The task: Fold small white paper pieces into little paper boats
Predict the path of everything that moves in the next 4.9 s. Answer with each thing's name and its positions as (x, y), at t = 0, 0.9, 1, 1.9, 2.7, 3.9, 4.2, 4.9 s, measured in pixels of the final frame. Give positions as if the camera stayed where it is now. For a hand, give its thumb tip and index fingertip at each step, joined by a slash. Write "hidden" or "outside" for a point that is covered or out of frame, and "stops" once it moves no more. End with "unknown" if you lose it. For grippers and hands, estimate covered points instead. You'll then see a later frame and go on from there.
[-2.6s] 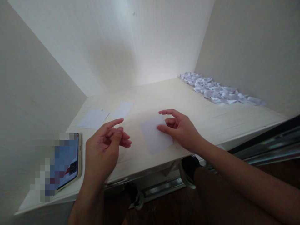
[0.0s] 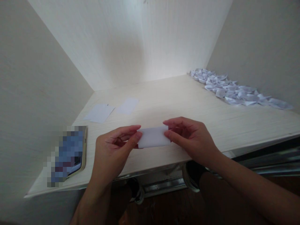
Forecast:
small white paper piece: (154, 137) (155, 138) (155, 139) (157, 142) (157, 142) (158, 142) (159, 141) (160, 150)
left hand: (142, 133)/(140, 127) (143, 134)/(141, 129) (144, 134)/(142, 129) (145, 137)/(145, 133) (146, 136)/(144, 131) (146, 137)/(146, 132) (146, 138)/(145, 133) (150, 142)/(151, 139)
right hand: (164, 132)/(162, 125) (165, 131)/(164, 128) (165, 131)/(164, 128) (160, 136)/(159, 133) (162, 137)/(162, 131) (163, 137)/(165, 130) (163, 136)/(165, 128) (157, 140)/(159, 144)

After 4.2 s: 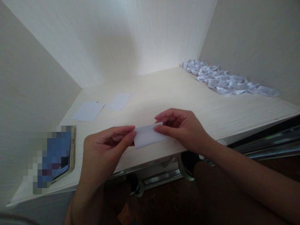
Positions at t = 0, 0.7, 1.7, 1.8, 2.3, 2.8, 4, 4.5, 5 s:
small white paper piece: (150, 135) (151, 144) (147, 140) (147, 141) (147, 143) (138, 142) (163, 150) (160, 146) (158, 144)
left hand: (136, 132)/(135, 128) (141, 137)/(142, 133) (137, 134)/(134, 126) (138, 137)/(135, 130) (138, 137)/(131, 128) (133, 149)/(127, 142) (152, 141)/(150, 124) (154, 141)/(151, 135) (157, 145)/(151, 125)
right hand: (154, 129)/(155, 121) (147, 134)/(150, 138) (144, 130)/(147, 134) (144, 131)/(146, 136) (144, 134)/(141, 138) (149, 146)/(136, 149) (155, 133)/(156, 140) (154, 127)/(157, 136) (152, 124)/(155, 133)

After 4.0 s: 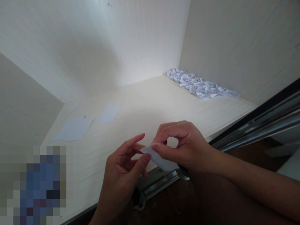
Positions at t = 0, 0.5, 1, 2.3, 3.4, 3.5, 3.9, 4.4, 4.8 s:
small white paper piece: (161, 159) (158, 156) (156, 154) (162, 164) (164, 130) (162, 134) (162, 151) (164, 155) (151, 147)
left hand: (149, 152)/(145, 135) (152, 152)/(148, 145) (155, 155)/(146, 136) (146, 151)/(144, 175) (160, 163)/(158, 180) (159, 161)/(154, 167) (152, 159)/(160, 155) (151, 161)/(161, 158) (140, 156)/(147, 155)
right hand: (152, 145)/(154, 152) (150, 139)/(154, 148) (148, 137)/(152, 145) (148, 150)/(152, 151) (160, 112)/(163, 118) (157, 116)/(161, 123) (151, 131)/(155, 138) (150, 133)/(154, 140) (159, 138)/(154, 134)

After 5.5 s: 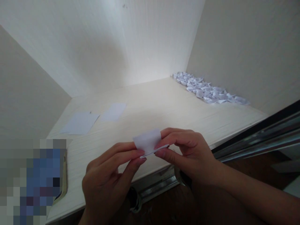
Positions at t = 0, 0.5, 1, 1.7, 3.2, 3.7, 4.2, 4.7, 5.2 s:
small white paper piece: (149, 142) (150, 144) (146, 147) (144, 148) (148, 152) (148, 153) (153, 149) (151, 144) (148, 144)
left hand: (138, 154)/(143, 154) (141, 152)/(140, 136) (139, 149)/(138, 140) (139, 146)/(137, 140) (141, 150)/(141, 146) (142, 150)/(141, 148) (148, 152)/(143, 148) (147, 150)/(148, 149) (144, 148)/(146, 149)
right hand: (154, 153)/(154, 155) (151, 146)/(160, 155) (147, 148)/(147, 132) (147, 143)/(145, 139) (150, 146)/(148, 145) (150, 146)/(147, 146) (153, 143)/(153, 149) (154, 140)/(151, 143) (151, 139)/(149, 143)

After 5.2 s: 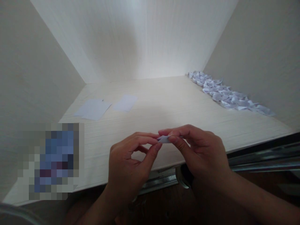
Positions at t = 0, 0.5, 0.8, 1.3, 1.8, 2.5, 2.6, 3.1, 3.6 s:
small white paper piece: (164, 139) (160, 142) (163, 145) (160, 146) (161, 150) (164, 143) (163, 143) (175, 148) (173, 144)
left hand: (158, 143)/(161, 144) (157, 143)/(160, 136) (157, 146)/(163, 142) (154, 140)/(154, 138) (157, 145)/(161, 146) (159, 146)/(159, 138) (158, 146)/(157, 139) (165, 147)/(158, 135) (162, 147)/(155, 123)
right hand: (167, 135)/(165, 139) (162, 140)/(159, 142) (163, 141)/(159, 144) (164, 141)/(159, 140) (159, 143)/(159, 148) (166, 137)/(165, 143) (165, 136)/(164, 143) (164, 144)/(160, 151) (160, 141)/(160, 150)

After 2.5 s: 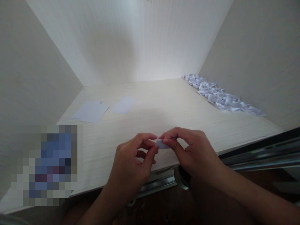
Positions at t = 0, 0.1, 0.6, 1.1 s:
small white paper piece: (161, 144) (161, 144) (172, 148) (170, 145)
left hand: (157, 147)/(157, 139) (156, 147)/(155, 140) (163, 148)/(156, 137) (160, 148)/(153, 124)
right hand: (164, 138)/(163, 144) (163, 138)/(162, 144) (162, 145)/(158, 151) (158, 142)/(158, 151)

